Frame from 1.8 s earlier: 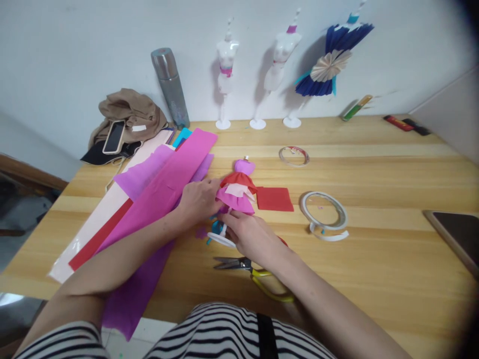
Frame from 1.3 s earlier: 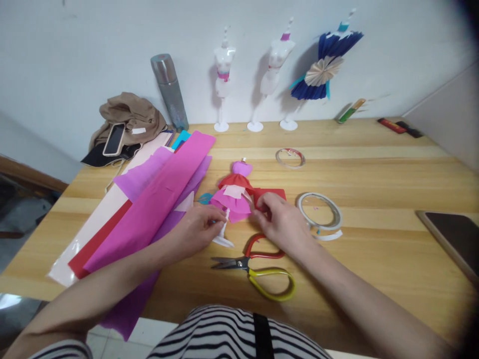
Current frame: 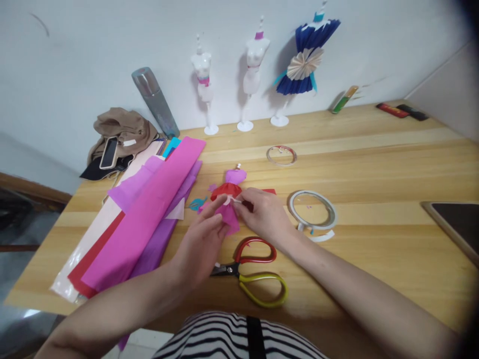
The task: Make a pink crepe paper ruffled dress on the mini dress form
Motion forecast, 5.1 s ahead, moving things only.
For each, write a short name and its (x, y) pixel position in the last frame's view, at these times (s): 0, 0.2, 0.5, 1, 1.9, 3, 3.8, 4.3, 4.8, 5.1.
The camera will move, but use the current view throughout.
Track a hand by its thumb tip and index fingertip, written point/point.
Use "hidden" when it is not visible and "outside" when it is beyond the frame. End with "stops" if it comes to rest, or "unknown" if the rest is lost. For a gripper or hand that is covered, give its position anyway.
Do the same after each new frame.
left hand: (225, 215)/(227, 196) (227, 218)/(230, 199) (220, 212)/(228, 201) (212, 206)/(219, 205) (225, 210)/(228, 207) (229, 206)/(232, 207) (226, 212)/(229, 208) (228, 203)/(231, 206) (223, 197)/(229, 211) (229, 205)/(229, 217)
right hand: (236, 201)/(238, 210) (235, 203)/(236, 211) (236, 204)/(237, 212) (238, 199)/(234, 202) (232, 196)/(238, 203) (228, 200)/(230, 206) (225, 194)/(232, 199) (220, 197)/(228, 201) stops

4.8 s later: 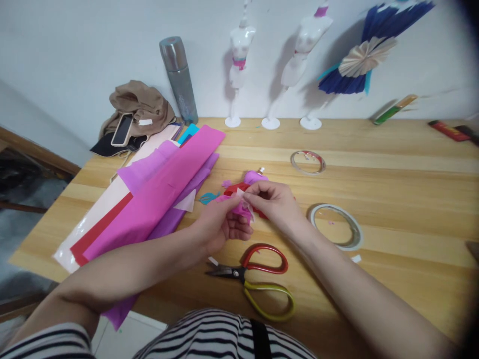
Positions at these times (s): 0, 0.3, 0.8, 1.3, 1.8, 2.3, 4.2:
mini dress form with pink, red and purple ruffled paper dress: (240, 201) (239, 202) (239, 203) (238, 204) (237, 204) (235, 204) (244, 215)
left hand: (241, 196)/(247, 213) (246, 206)/(246, 219) (246, 205)/(246, 216) (242, 215)/(242, 216) (238, 215)/(239, 217) (234, 211)/(236, 213) unknown
right hand: (241, 195)/(246, 201) (240, 196)/(245, 201) (239, 197)/(244, 202) (241, 197)/(243, 203) (241, 196)/(245, 203) (253, 199)/(249, 197) (262, 218)/(266, 227)

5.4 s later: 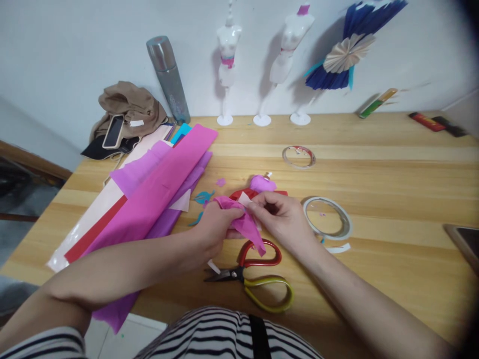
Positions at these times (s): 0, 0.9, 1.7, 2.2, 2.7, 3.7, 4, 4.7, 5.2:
mini dress form with pink, red and purple ruffled paper dress: (241, 209) (243, 212) (245, 210) (247, 209) (247, 208) stops
left hand: (245, 213)/(245, 212) (248, 215)/(252, 211) (247, 213)/(250, 215) (253, 212)/(255, 213) (253, 216)/(254, 211) (252, 204)/(252, 206) (246, 206)/(251, 206) (241, 198)/(253, 203) (243, 200)/(251, 206)
right hand: (247, 203)/(251, 213) (251, 213)/(252, 218) (250, 208)/(259, 217) (250, 207)/(259, 216) (257, 212)/(250, 212) (265, 221)/(246, 214) (262, 221)/(266, 225) (264, 217)/(269, 226) (265, 215)/(265, 222)

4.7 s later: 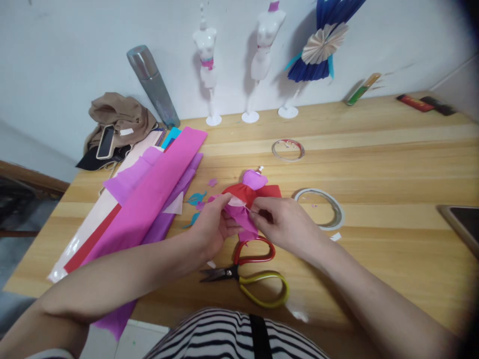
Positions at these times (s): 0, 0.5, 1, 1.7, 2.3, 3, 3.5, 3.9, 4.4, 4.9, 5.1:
mini dress form with pink, red and purple ruffled paper dress: (239, 204) (239, 204) (239, 203) (240, 203) (232, 203) (228, 200) (225, 197) (226, 199) (227, 194) (233, 192) (232, 196)
left hand: (230, 197)/(241, 202) (232, 199)/(239, 204) (236, 200)/(246, 207) (231, 204)/(244, 205) (215, 217)/(222, 209) (218, 236)/(216, 231) (219, 240)/(219, 238) (217, 243)/(218, 244) (209, 230)/(214, 229) (205, 224)/(211, 221) (209, 230)/(211, 233)
right hand: (254, 214)/(259, 223) (255, 212)/(255, 219) (257, 214)/(246, 214) (270, 227)/(269, 233) (250, 222)/(251, 228) (252, 208)/(250, 211) (246, 198)/(238, 195) (244, 200)/(231, 197) (248, 204)/(234, 198) (249, 188)/(247, 199) (246, 187)/(245, 195)

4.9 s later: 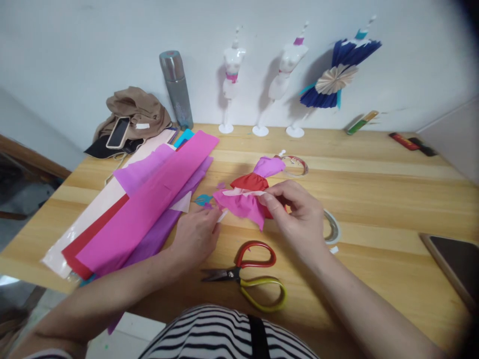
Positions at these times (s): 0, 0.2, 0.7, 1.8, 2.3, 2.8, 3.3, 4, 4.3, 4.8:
mini dress form with pink, red and purple ruffled paper dress: (245, 196) (245, 199) (247, 211) (248, 211) (246, 207) (247, 205) (245, 204) (236, 202) (236, 203) (232, 206)
left hand: (212, 223)/(217, 222) (216, 230)/(218, 233) (236, 242)/(225, 248) (253, 248)/(249, 244) (252, 256)/(259, 229) (247, 215)/(253, 204) (239, 205)/(245, 191) (227, 193)/(227, 196) (236, 190)/(231, 193) (217, 233)/(213, 227)
right hand: (265, 194)/(262, 203) (260, 192)/(258, 200) (257, 199)/(252, 203) (253, 206)/(249, 213) (263, 197)/(247, 203) (255, 200)/(250, 205) (256, 198)/(248, 199) (254, 197)/(247, 203) (253, 199)/(246, 203) (255, 212)/(243, 219)

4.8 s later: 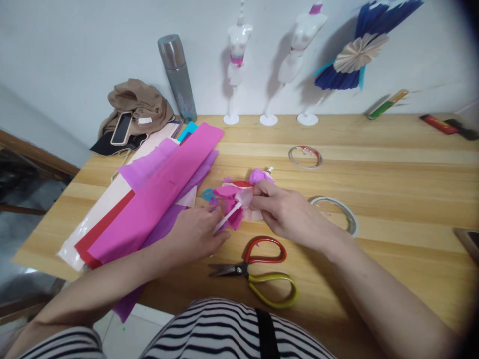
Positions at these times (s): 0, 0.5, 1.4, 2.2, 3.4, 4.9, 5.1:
mini dress form with pink, red and purple ruffled paper dress: (239, 200) (241, 202) (240, 201) (240, 204) (250, 210) (256, 213) (256, 212)
left hand: (223, 229)/(219, 222) (236, 235)/(223, 240) (231, 231)/(222, 239) (231, 238)/(222, 244) (250, 249)/(244, 262) (273, 253)/(248, 241) (260, 223)/(249, 234)
right hand: (263, 206)/(251, 214) (256, 209)/(252, 216) (263, 207)/(255, 218) (263, 212)/(254, 219) (267, 224)/(259, 213) (260, 216)/(271, 228) (261, 216)/(272, 227)

